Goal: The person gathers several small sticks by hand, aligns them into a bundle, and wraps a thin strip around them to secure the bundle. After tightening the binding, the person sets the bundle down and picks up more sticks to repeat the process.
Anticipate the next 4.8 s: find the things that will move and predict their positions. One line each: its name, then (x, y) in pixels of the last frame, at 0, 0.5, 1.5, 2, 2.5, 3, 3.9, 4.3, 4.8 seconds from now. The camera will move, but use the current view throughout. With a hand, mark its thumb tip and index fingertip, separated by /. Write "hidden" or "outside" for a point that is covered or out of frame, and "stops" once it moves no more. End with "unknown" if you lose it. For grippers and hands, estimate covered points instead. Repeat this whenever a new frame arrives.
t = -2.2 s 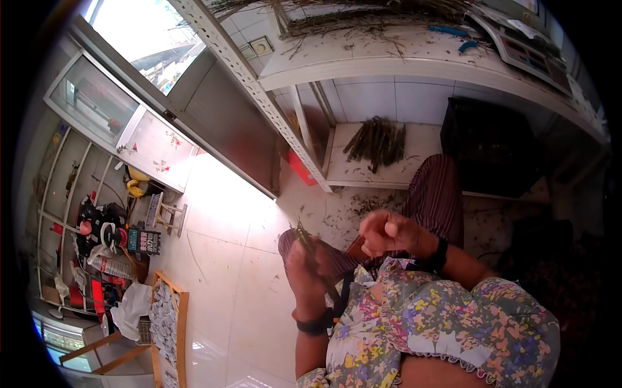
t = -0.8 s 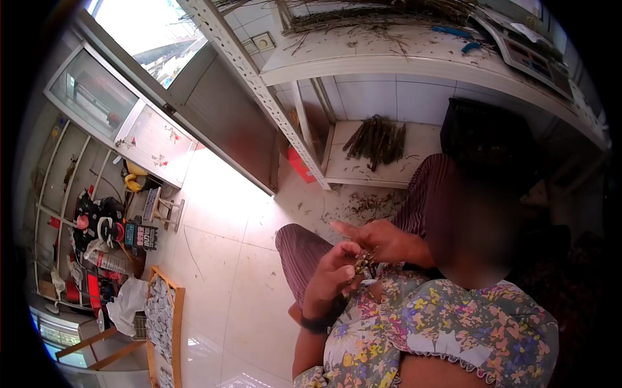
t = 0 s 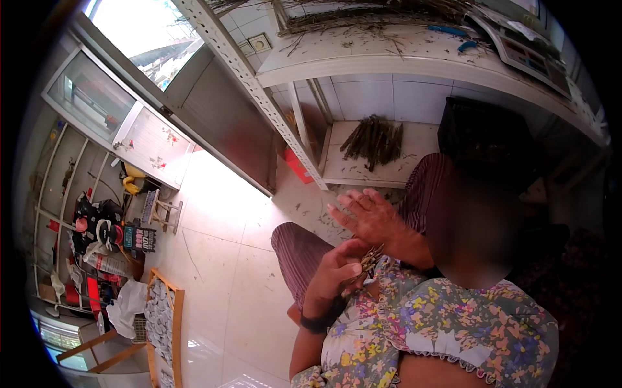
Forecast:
bundle of small sticks: (363, 267) (361, 258) (332, 251) (329, 253) (329, 253) (345, 253) (343, 251) (329, 264) (328, 260)
thin binding strip: (375, 252) (363, 248) (340, 240) (339, 234) (344, 242) (354, 237) (355, 231) (357, 230) (351, 233)
left hand: (360, 266)/(368, 246) (353, 254)/(359, 252) (327, 248)/(331, 242) (322, 252)/(327, 244) (324, 252)/(328, 245) (346, 256)/(344, 252) (345, 256)/(338, 248) (354, 257)/(346, 250) (339, 253)/(333, 248)
right hand: (348, 230)/(333, 206) (351, 237)/(336, 218) (346, 234)/(341, 238) (353, 221)/(342, 216) (350, 233)/(350, 237) (353, 219)/(350, 227) (357, 214)/(355, 221) (358, 209)/(356, 215) (354, 221)/(352, 225)

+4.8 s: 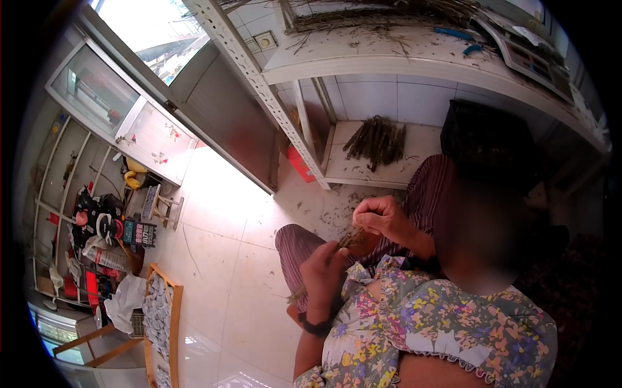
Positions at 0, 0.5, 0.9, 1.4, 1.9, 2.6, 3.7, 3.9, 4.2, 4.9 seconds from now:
bundle of small sticks: (330, 258) (327, 247) (329, 248) (315, 253) (311, 253) (313, 249) (350, 239) (333, 230) (314, 239) (312, 242)
thin binding strip: (354, 231) (347, 240) (341, 247) hidden hidden hidden hidden hidden hidden hidden
left hand: (342, 251)/(336, 246) (328, 244)/(323, 240) (321, 241)/(329, 239) (303, 241)/(314, 246) (298, 242)/(308, 245) (298, 238)/(310, 242) (345, 250)/(352, 247) (330, 241)/(331, 233) (318, 236)/(316, 227) (304, 236)/(313, 235)
right hand: (357, 220)/(355, 223) (347, 261)/(344, 257) (348, 248)/(346, 246) (349, 233)/(342, 224) (354, 242)/(355, 239) (389, 182)/(384, 158) (367, 193)/(377, 210) (366, 195)/(378, 212) (361, 220)/(365, 233) (363, 222)/(370, 233)

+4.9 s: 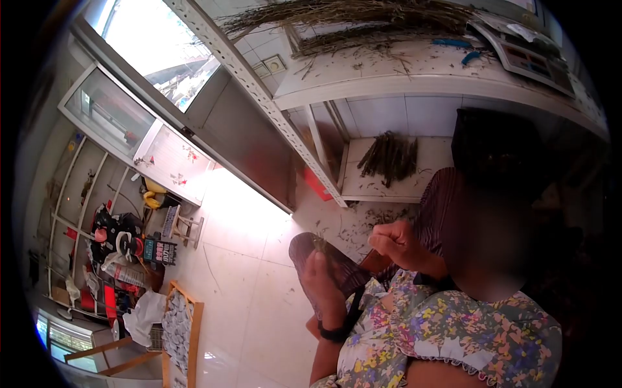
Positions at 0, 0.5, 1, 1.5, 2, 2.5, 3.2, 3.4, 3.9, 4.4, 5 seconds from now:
bundle of small sticks: (327, 260) (326, 259) (330, 264) (337, 270) (333, 265) (324, 266) (339, 268) (340, 269) (325, 269) (335, 261) (341, 264)
left hand: (319, 254)/(327, 253) (322, 254)/(327, 250) (319, 256)/(332, 251) (328, 256)/(339, 254) (329, 257)/(333, 252) (321, 255)/(327, 256) (329, 259)/(341, 257) (333, 256)/(344, 253) (314, 255)/(325, 252) (326, 252)/(335, 249) (336, 263)/(343, 250)
right hand: (372, 240)/(379, 250) (371, 241)/(378, 251) (379, 213)/(389, 229) (381, 209)/(393, 224) (379, 212)/(387, 227) (373, 227)/(382, 242) (385, 204)/(396, 219) (384, 205)/(394, 218) (412, 185)/(410, 181) (361, 262)/(353, 265) (374, 252)/(351, 226)

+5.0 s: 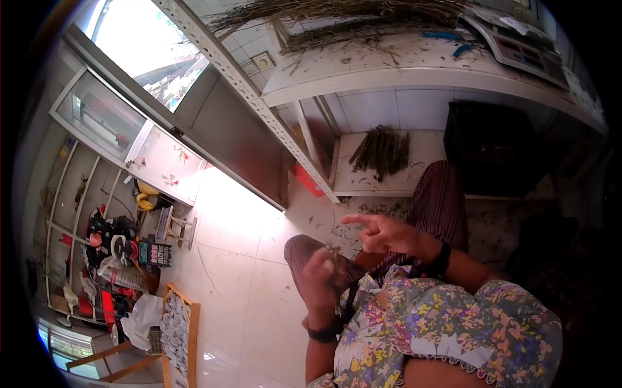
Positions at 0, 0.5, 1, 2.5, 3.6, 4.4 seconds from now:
bundle of small sticks: (333, 262) (355, 270) (358, 271) (338, 261) (321, 263) (333, 263)
left hand: (329, 261)/(336, 247) (348, 273)/(352, 245) (353, 273)/(352, 262) (338, 257)/(332, 264) (314, 258)/(318, 251) (325, 256)/(332, 250)
right hand: (367, 248)/(342, 223) (366, 274)/(343, 223) (364, 265)/(341, 235) (359, 242)/(342, 223) (368, 216)/(365, 216) (361, 239)/(350, 225)

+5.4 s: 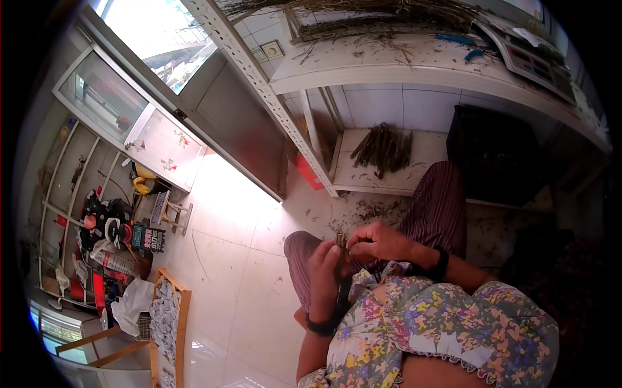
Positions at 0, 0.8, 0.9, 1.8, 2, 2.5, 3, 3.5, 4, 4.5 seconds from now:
thin binding strip: (347, 251) (353, 248) (350, 248) (358, 246) (357, 245) (354, 247) (354, 250) (351, 247) (354, 248) (357, 244)
left hand: (337, 249)/(342, 242) (336, 252)/(342, 245) (332, 251)/(337, 243) (327, 247)/(341, 246) (328, 246)/(338, 243) (333, 243)/(341, 243) (340, 245)/(336, 240) (328, 246)/(336, 247) (337, 246)/(348, 248) (343, 248)/(354, 250)
right hand: (355, 249)/(353, 248) (358, 238)/(354, 239) (357, 241)/(353, 241) (363, 229)/(357, 230) (363, 232)/(358, 234) (363, 238)/(357, 241) (362, 243)/(357, 244) (361, 239)/(356, 240) (361, 238)/(357, 236) (361, 234)/(357, 231)

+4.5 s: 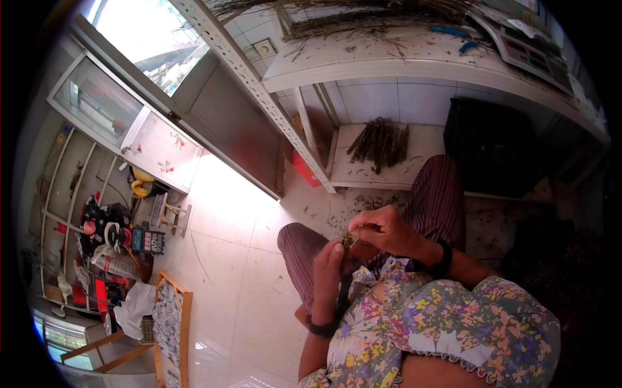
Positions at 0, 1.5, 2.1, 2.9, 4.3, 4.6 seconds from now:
bundle of small sticks: (345, 249) (338, 249) (338, 249) (343, 244) (325, 248) (328, 250)
left hand: (340, 246)/(351, 248) (337, 247)/(337, 237) (335, 246)/(338, 238) (347, 245)/(342, 236) (326, 242)/(328, 238) (326, 244)/(329, 240)
right hand: (357, 232)/(353, 229) (357, 233)/(358, 231) (353, 235)/(352, 235) (356, 225)/(353, 227) (350, 256)/(345, 255) (353, 260)/(351, 262)

